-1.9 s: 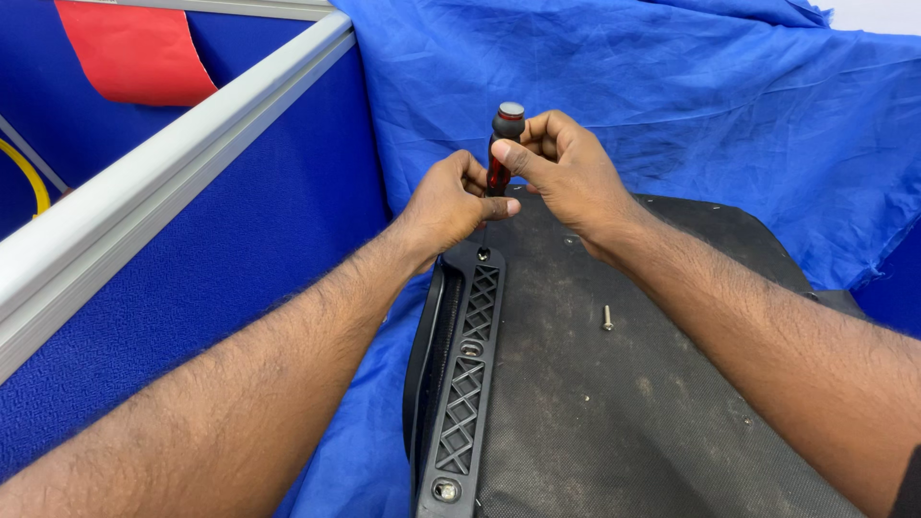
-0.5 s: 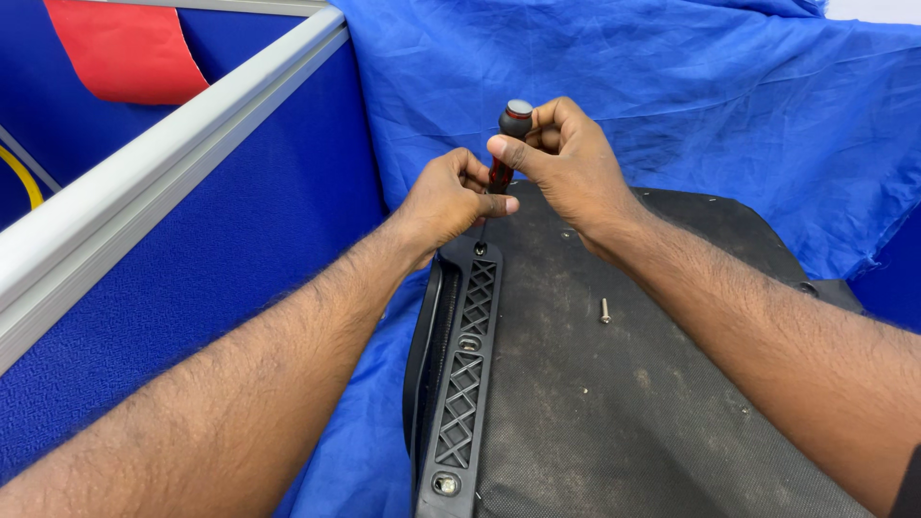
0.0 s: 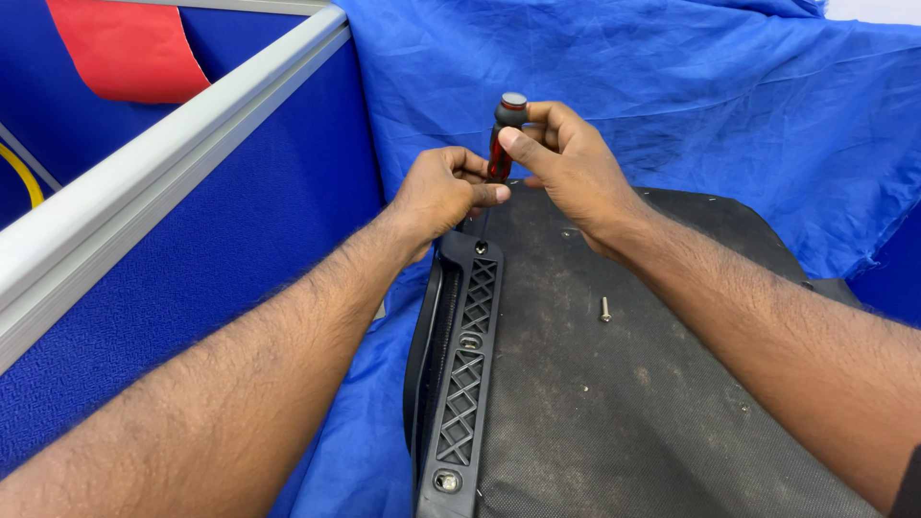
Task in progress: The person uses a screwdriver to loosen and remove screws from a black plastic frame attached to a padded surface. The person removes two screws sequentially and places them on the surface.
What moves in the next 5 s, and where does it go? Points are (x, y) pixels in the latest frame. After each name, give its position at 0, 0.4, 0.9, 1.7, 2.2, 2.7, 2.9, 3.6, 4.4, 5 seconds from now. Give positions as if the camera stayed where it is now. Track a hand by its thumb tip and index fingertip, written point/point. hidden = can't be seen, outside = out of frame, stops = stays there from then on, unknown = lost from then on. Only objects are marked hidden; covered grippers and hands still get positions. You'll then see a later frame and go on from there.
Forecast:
left hand: (506, 195)/(495, 181) (514, 191)/(513, 183) (524, 200)/(506, 178) (506, 188)/(501, 176) (503, 194)/(484, 183) (507, 176)/(513, 157) (515, 183)/(498, 167) (503, 188)/(500, 163) (506, 196)/(495, 190) (510, 196)/(500, 191)
right hand: (511, 134)/(508, 125) (503, 135)/(495, 121) (491, 144)/(504, 136) (507, 137)/(511, 110) (495, 135)/(520, 78) (508, 129)/(501, 83) (496, 136)/(514, 77) (501, 138)/(507, 107) (498, 146)/(499, 137) (506, 147)/(504, 138)

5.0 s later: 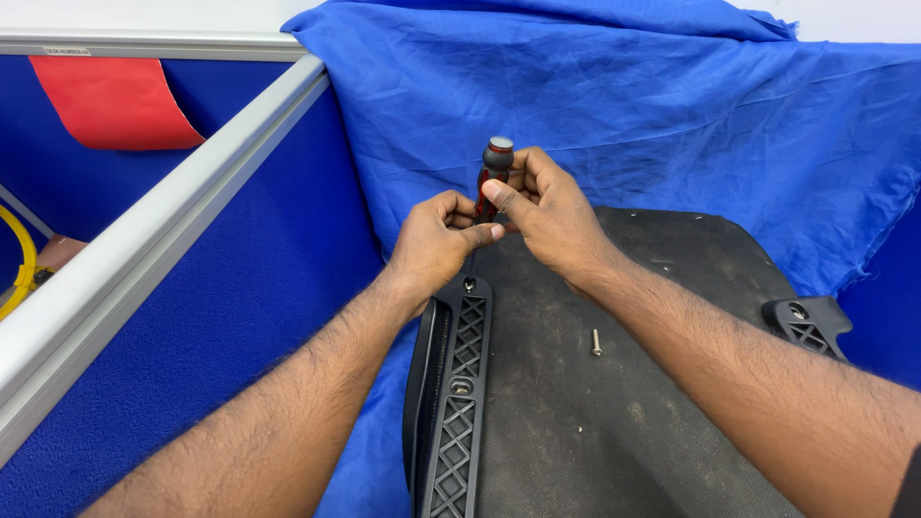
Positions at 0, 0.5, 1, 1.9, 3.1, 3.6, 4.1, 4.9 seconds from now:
red and black screwdriver: (486, 203) (483, 199) (479, 199) (473, 193) (466, 198) (470, 195) (474, 198) (479, 202)
left hand: (498, 229)/(488, 223) (492, 227)/(487, 212) (498, 223)/(484, 210) (492, 201)/(492, 180) (488, 169)/(481, 124) (476, 141)/(496, 106) (509, 153)/(485, 140) (507, 167)/(482, 140)
right hand: (491, 183)/(489, 173) (492, 178)/(484, 155) (476, 175)/(477, 167) (487, 175)/(476, 163) (614, 313)/(609, 300) (577, 269)/(573, 256) (476, 197)/(485, 182) (480, 189)/(492, 166)

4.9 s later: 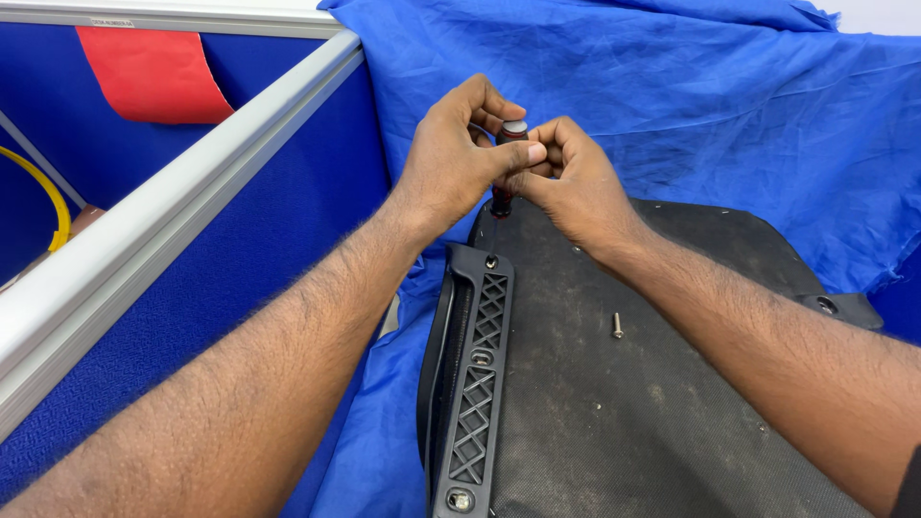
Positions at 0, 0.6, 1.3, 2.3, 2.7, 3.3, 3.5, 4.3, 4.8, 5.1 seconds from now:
left hand: (535, 149)/(512, 122) (542, 143)/(517, 119) (549, 150)/(516, 129) (528, 137)/(530, 126) (529, 128)/(522, 117) (542, 141)/(518, 130) (524, 145)/(533, 126) (535, 133)/(517, 120) (526, 135)/(530, 124) (556, 146)/(528, 127)
right hand: (507, 171)/(520, 149) (512, 172)/(520, 140) (508, 173)/(519, 154) (515, 168)/(496, 155) (509, 166)/(520, 156) (510, 172)/(511, 153) (517, 159)/(499, 153) (509, 166)/(509, 145) (513, 159)/(492, 153) (510, 167)/(524, 152)

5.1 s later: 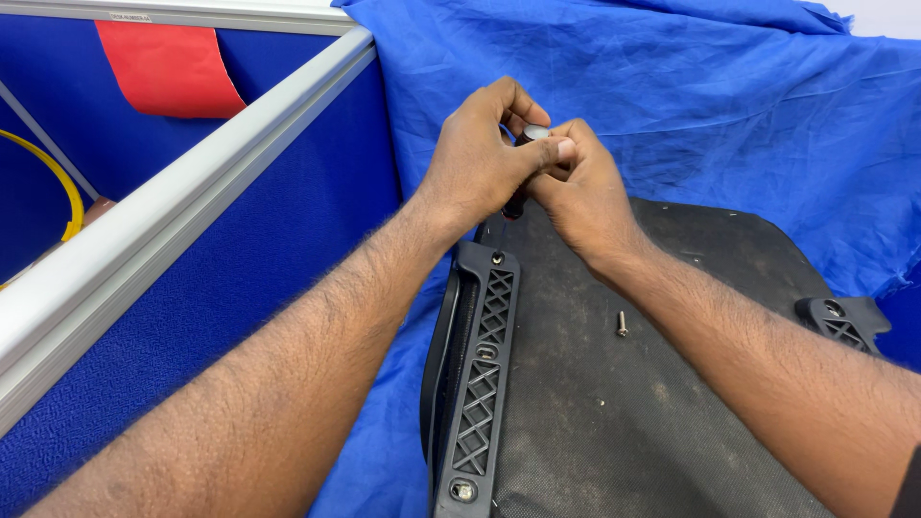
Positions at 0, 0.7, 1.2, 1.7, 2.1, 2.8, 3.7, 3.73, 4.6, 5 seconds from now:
left hand: (563, 144)/(536, 124) (548, 135)/(531, 125) (549, 135)/(534, 126) (533, 136)/(544, 117) (533, 126)/(542, 103) (527, 131)/(537, 116) (524, 140)/(531, 114) (523, 140)/(529, 116) (535, 134)/(507, 123) (520, 128)/(528, 112)
right hand: (517, 165)/(531, 149) (518, 156)/(527, 145) (513, 160)/(519, 139) (520, 161)/(510, 147) (516, 155)/(512, 148) (508, 165)/(496, 146) (519, 149)/(515, 140) (520, 152)/(515, 144) (512, 159)/(515, 137) (522, 153)/(503, 141)

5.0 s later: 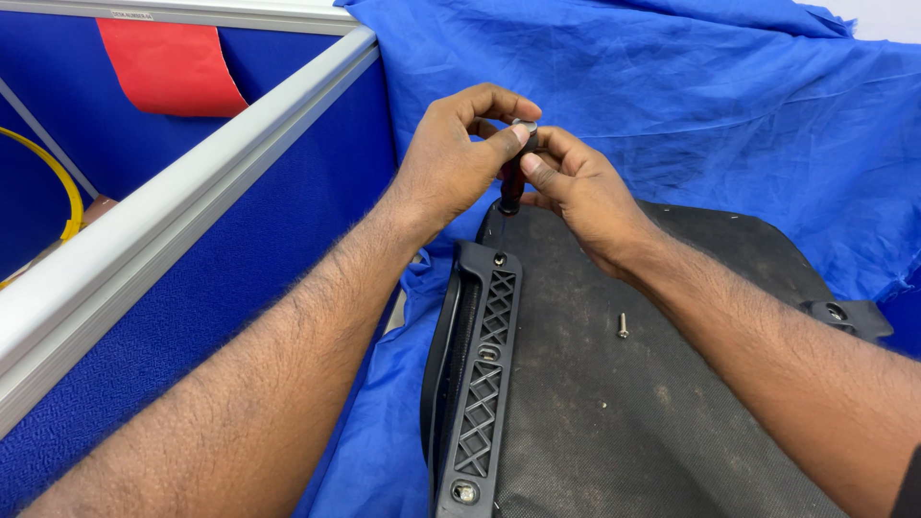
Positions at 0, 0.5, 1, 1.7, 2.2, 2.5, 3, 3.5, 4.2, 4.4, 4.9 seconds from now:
left hand: (524, 130)/(532, 115) (537, 128)/(517, 124) (544, 139)/(515, 127) (526, 140)/(518, 127) (529, 132)/(529, 126) (551, 137)/(518, 125) (529, 133)/(539, 110) (529, 122)/(537, 109) (527, 126)/(522, 118) (527, 131)/(535, 117) (533, 136)/(536, 121)
right hand: (526, 155)/(507, 144) (508, 169)/(505, 155) (510, 171)/(519, 146) (522, 163)/(522, 134) (522, 158)/(494, 159) (506, 168)/(517, 148) (526, 153)/(502, 148) (519, 159)/(512, 147) (524, 157)/(516, 143) (530, 152)/(507, 146) (525, 160)/(521, 149)

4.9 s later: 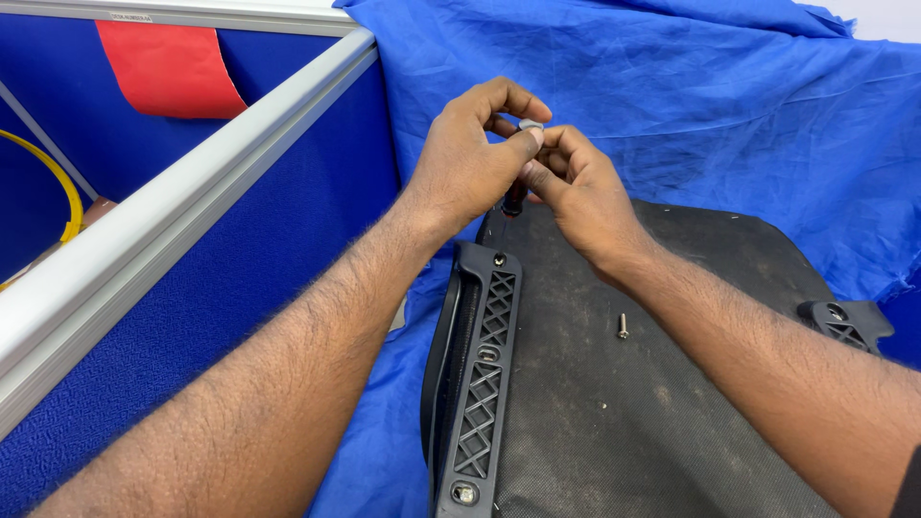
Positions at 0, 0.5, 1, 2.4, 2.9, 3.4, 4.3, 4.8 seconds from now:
left hand: (533, 137)/(537, 122) (551, 146)/(526, 129) (537, 130)/(535, 122) (531, 136)/(539, 121) (542, 131)/(535, 122) (545, 143)/(521, 124) (530, 137)/(541, 121) (546, 136)/(527, 131)

